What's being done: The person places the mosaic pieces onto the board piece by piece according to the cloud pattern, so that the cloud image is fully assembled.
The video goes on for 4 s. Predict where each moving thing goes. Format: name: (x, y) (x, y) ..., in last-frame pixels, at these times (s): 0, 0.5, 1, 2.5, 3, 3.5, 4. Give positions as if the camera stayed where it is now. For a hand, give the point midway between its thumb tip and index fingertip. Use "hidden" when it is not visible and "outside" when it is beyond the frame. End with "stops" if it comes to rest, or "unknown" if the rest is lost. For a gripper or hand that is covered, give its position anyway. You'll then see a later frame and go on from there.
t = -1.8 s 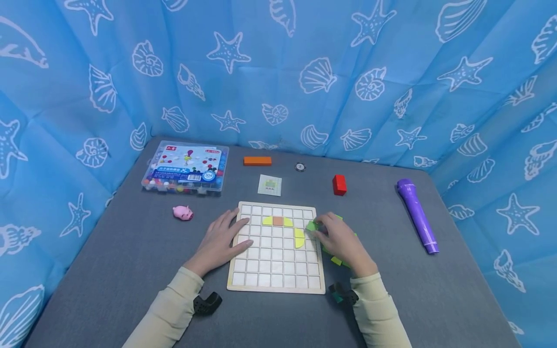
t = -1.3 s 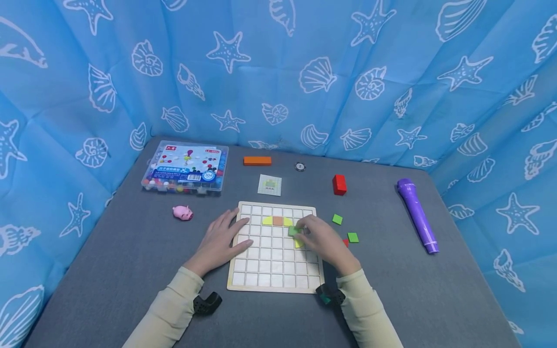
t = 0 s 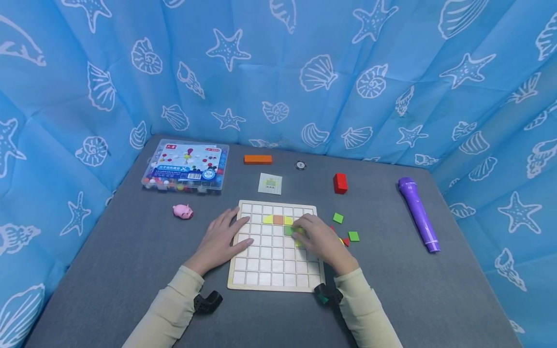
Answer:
green square tile: (338, 218) (338, 218) (338, 218) (310, 222) (295, 234) (291, 239) (290, 240)
right hand: (299, 233) (337, 216) (347, 219) (318, 218) (303, 230) (299, 235) (297, 237)

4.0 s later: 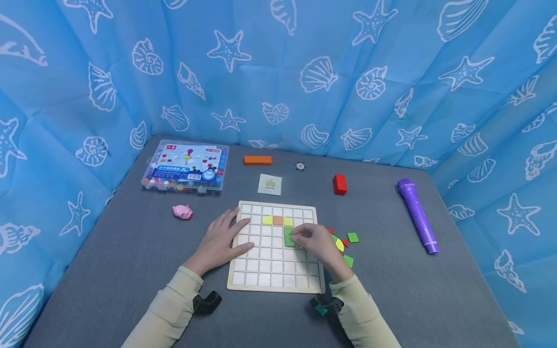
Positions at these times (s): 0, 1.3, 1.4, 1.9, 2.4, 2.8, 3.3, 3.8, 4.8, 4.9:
green square tile: (352, 237) (352, 237) (352, 237) (353, 237) (353, 236) (351, 235) (350, 236) (349, 235) (314, 226) (310, 226)
right hand: (297, 238) (295, 240) (296, 239) (334, 227) (361, 238) (360, 239) (358, 236) (357, 231) (323, 224) (319, 224)

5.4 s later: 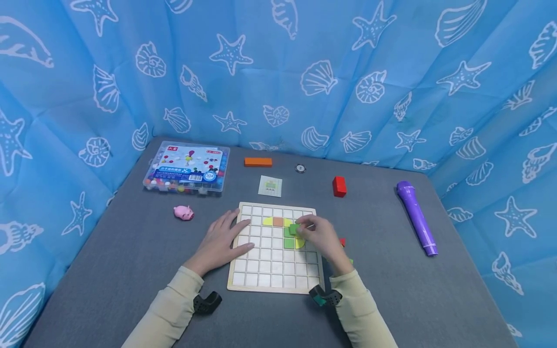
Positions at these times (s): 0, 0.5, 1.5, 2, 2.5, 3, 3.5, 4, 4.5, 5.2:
green square tile: (294, 229) (282, 232) stops
green square tile: (331, 240) (331, 240) (331, 240) (331, 240) (331, 240) (331, 239) (331, 239) (330, 238) (331, 236) (316, 222)
right hand: (302, 227) (290, 229) (285, 231) (284, 231) (284, 232) (320, 219) (339, 242) (337, 240) (336, 233) (324, 221)

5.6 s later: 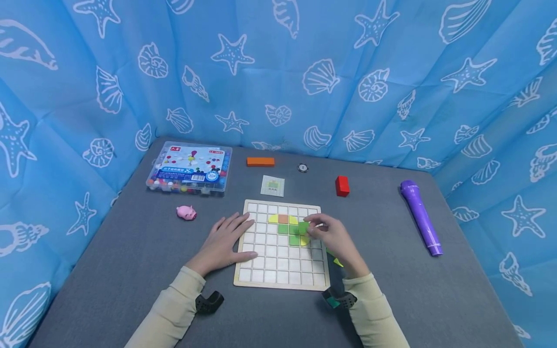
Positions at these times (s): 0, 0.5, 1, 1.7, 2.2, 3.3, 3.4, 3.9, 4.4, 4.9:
green square tile: (303, 228) (288, 236) (285, 238) stops
green square tile: (350, 262) (350, 262) (350, 262) (350, 262) (350, 262) (349, 261) (350, 260) (349, 255) (350, 252) (340, 242)
right hand: (312, 226) (296, 234) (293, 237) (289, 241) (293, 237) (350, 260) (350, 262) (353, 257) (355, 249) (347, 239)

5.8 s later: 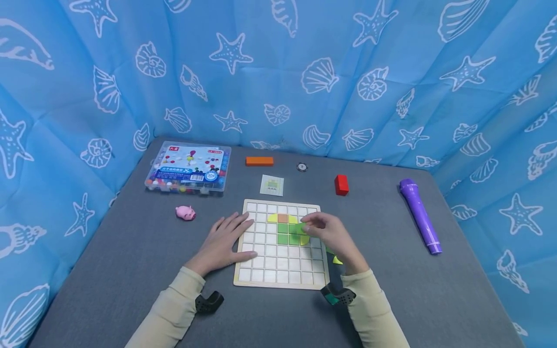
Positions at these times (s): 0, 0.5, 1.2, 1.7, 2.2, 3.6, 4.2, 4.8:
green square tile: (300, 229) (283, 229) (273, 228) stops
right hand: (307, 226) (290, 226) (281, 225) (278, 229) (278, 229) (337, 246) stops

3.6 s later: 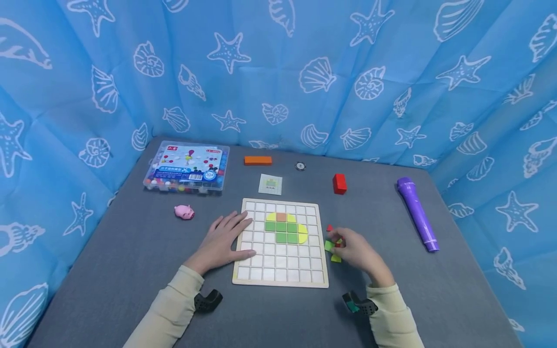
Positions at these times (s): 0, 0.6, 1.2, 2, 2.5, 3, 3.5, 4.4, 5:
green square tile: (329, 246) (330, 247) (330, 247) (319, 235) (295, 232) (281, 235) (273, 236) stops
right hand: (335, 244) (334, 245) (333, 248) (326, 233) (302, 229) (288, 231) (281, 233) (277, 239) (302, 230)

